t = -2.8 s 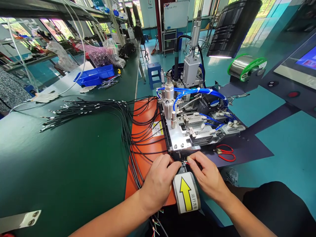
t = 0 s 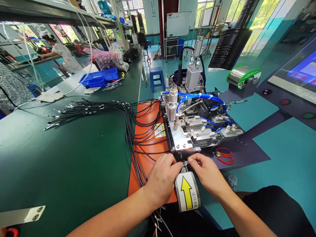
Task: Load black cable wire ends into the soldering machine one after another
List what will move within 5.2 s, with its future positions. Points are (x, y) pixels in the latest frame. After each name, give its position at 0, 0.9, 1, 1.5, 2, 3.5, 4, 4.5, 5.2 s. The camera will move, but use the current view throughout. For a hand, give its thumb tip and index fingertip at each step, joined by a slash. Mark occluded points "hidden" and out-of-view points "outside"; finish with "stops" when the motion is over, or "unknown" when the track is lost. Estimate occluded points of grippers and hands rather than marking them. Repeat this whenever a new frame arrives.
black cable with stripped wire ends: (185, 163) (181, 164) (182, 164) (165, 159) (148, 155) stops
black cable with stripped wire ends: hidden hidden hidden hidden (173, 236) (188, 166) stops
left hand: (178, 169)/(183, 168) (172, 169)/(175, 171) (172, 169)/(175, 171) (193, 207)/(193, 207) (182, 195)/(184, 194) (186, 170)/(188, 173) stops
right hand: (189, 157)/(190, 166) (189, 157)/(191, 167) (193, 160)/(194, 170) (170, 200)/(164, 204) (180, 188)/(179, 201) (197, 170)/(193, 170) (199, 172)/(193, 167) (196, 171)/(192, 167) (198, 168)/(194, 164)

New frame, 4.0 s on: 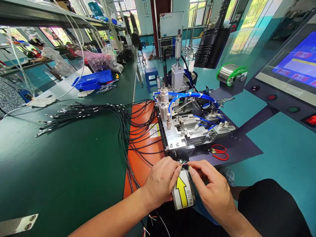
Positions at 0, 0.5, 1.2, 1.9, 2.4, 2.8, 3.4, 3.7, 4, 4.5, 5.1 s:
right hand: (192, 170)/(187, 165) (189, 169)/(185, 166) (191, 166)/(188, 162) (186, 163)/(185, 170) (193, 168)/(191, 171) (191, 168)/(188, 171) (188, 162)/(189, 170) (188, 161)/(189, 168) (187, 163)/(187, 170) (186, 163)/(189, 172) (186, 162)/(191, 173)

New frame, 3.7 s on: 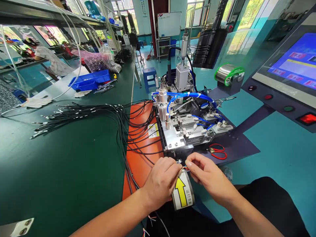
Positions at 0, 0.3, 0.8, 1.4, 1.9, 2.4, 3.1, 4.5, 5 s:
black cable with stripped wire ends: (184, 168) (183, 167) (182, 167) (182, 167) (180, 167) (181, 164) (178, 162) stops
left hand: (181, 172)/(183, 172) (180, 172)/(183, 171) (180, 172)/(182, 172) (178, 172)/(182, 171) (179, 170)/(181, 172) (174, 170)/(181, 167) (172, 167)/(178, 165) stops

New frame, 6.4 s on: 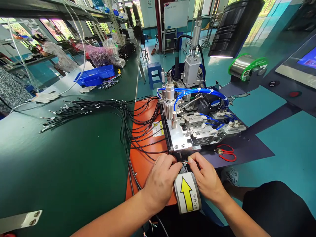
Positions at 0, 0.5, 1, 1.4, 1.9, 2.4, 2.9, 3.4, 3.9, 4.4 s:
black cable with stripped wire ends: (184, 163) (184, 163) (184, 163) (184, 165) (184, 164) (185, 164) (183, 165) (140, 167) stops
left hand: (179, 170)/(183, 168) (179, 170)/(183, 168) (179, 170)/(183, 169) (179, 169)/(183, 168) (179, 169)/(183, 168) (178, 170)/(182, 168) (172, 169)/(175, 170) (179, 179)/(182, 178) (186, 180)/(189, 179) (184, 174)/(183, 177)

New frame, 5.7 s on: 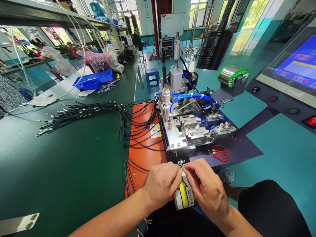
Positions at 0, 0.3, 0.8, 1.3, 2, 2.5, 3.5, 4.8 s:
black cable with stripped wire ends: (183, 168) (185, 167) (185, 169) (186, 172) (185, 171) (186, 175) (185, 169) (183, 168)
left hand: (180, 173)/(176, 181) (181, 173)/(177, 180) (182, 176)/(183, 173) (180, 177)/(182, 178) (183, 176)/(181, 179) (182, 180)/(187, 177) (181, 172)/(183, 175) (180, 170)/(178, 176)
right hand: (189, 172)/(184, 172) (194, 162)/(190, 162) (188, 163)/(191, 172) (186, 161)/(191, 172) (190, 167)/(190, 172) (190, 175)/(192, 176) (192, 164)/(192, 173) (193, 182)/(187, 169)

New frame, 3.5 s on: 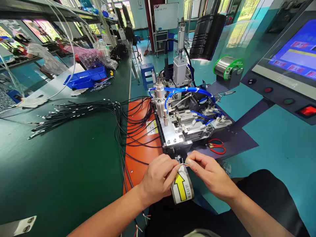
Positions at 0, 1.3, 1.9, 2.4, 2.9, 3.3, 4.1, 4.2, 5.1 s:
black cable with stripped wire ends: (182, 165) (180, 163) (179, 164) (181, 164) (181, 165) (182, 165) (180, 162) (179, 158) (178, 158)
left hand: (178, 168)/(180, 171) (177, 166)/(175, 172) (177, 167)/(176, 171) (178, 169)/(177, 173) (179, 170)/(178, 173) (178, 169)/(178, 173) (177, 166)/(179, 167) (175, 165)/(180, 161) (170, 162)/(178, 159)
right hand: (188, 159)/(188, 169) (190, 177)/(183, 164) (186, 170)/(183, 170) (187, 162)/(184, 164) (185, 160)/(186, 166) (185, 160)/(186, 168) (185, 156)/(186, 165) (184, 154)/(185, 162) (182, 152)/(183, 160)

